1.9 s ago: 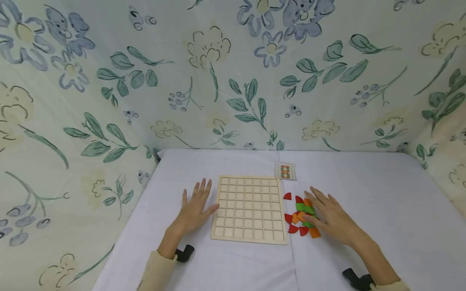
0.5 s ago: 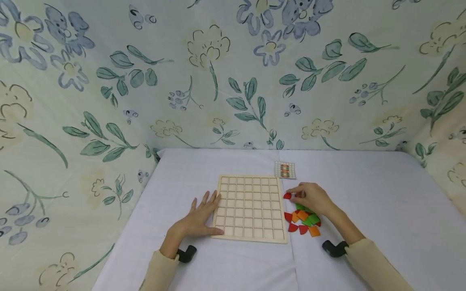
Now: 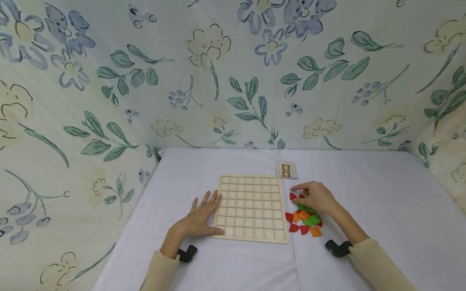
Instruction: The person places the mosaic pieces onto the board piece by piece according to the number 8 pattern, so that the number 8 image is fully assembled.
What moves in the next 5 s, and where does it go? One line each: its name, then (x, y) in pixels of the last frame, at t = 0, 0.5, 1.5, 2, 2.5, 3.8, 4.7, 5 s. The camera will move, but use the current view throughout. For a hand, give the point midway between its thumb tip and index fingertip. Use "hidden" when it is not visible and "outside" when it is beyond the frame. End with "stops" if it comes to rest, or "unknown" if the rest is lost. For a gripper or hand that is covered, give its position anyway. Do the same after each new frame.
red quarter-circle piece: (293, 196) (293, 197) (267, 188) (260, 188) stops
right hand: (296, 198) (298, 199) (272, 190) (265, 189) (265, 189) (277, 183) (315, 200) (316, 198)

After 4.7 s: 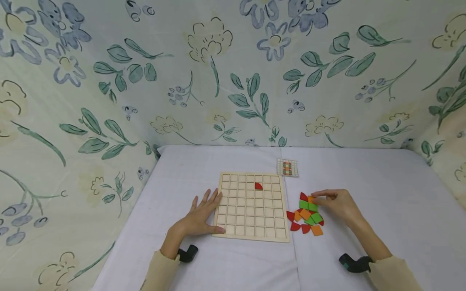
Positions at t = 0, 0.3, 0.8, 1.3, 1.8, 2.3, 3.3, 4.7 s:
orange square piece: (311, 200) (311, 197) (312, 196) (305, 189) (276, 186) (258, 185) (251, 186) (250, 186)
right hand: (316, 198) (318, 197) (321, 198) (313, 191) (283, 186) (264, 185) (257, 185) (307, 194)

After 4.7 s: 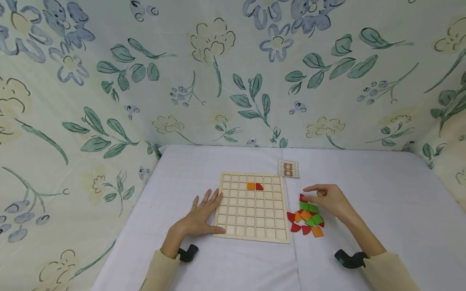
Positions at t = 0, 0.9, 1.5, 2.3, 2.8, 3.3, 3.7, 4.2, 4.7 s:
red quarter-circle piece: (303, 198) (299, 196) (297, 194) (294, 192) (274, 188) (252, 185) (246, 185) stops
right hand: (308, 195) (301, 197) (304, 196) (301, 194) (281, 189) (257, 187) (251, 186) stops

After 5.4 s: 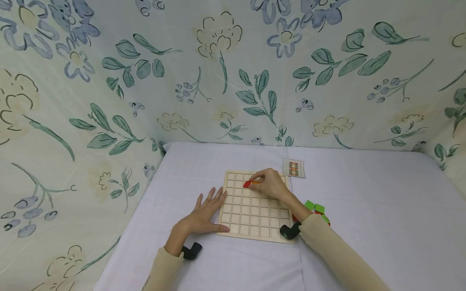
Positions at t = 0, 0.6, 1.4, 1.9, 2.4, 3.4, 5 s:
right hand: (253, 185) (253, 184) (281, 186) (319, 202) (325, 211) (330, 208) (326, 203)

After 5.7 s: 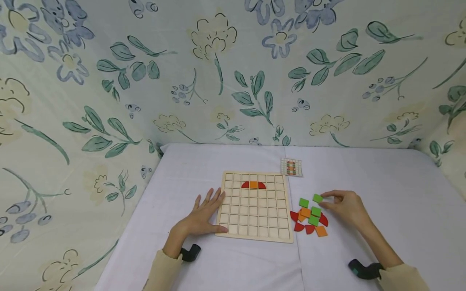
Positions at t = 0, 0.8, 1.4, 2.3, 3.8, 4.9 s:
green square piece: (317, 198) (278, 192) (265, 193) stops
right hand: (326, 202) (283, 194) (271, 194) (267, 195) (318, 209) (327, 216)

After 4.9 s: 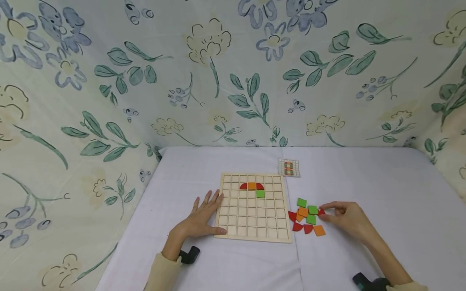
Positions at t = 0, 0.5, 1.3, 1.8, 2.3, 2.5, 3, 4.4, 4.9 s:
red quarter-circle piece: (321, 213) (323, 212) (323, 212) (311, 208) (278, 204) (271, 202) (263, 202) stops
right hand: (324, 215) (329, 215) (328, 215) (313, 210) (281, 205) (273, 204) (266, 204) (282, 200) (310, 207)

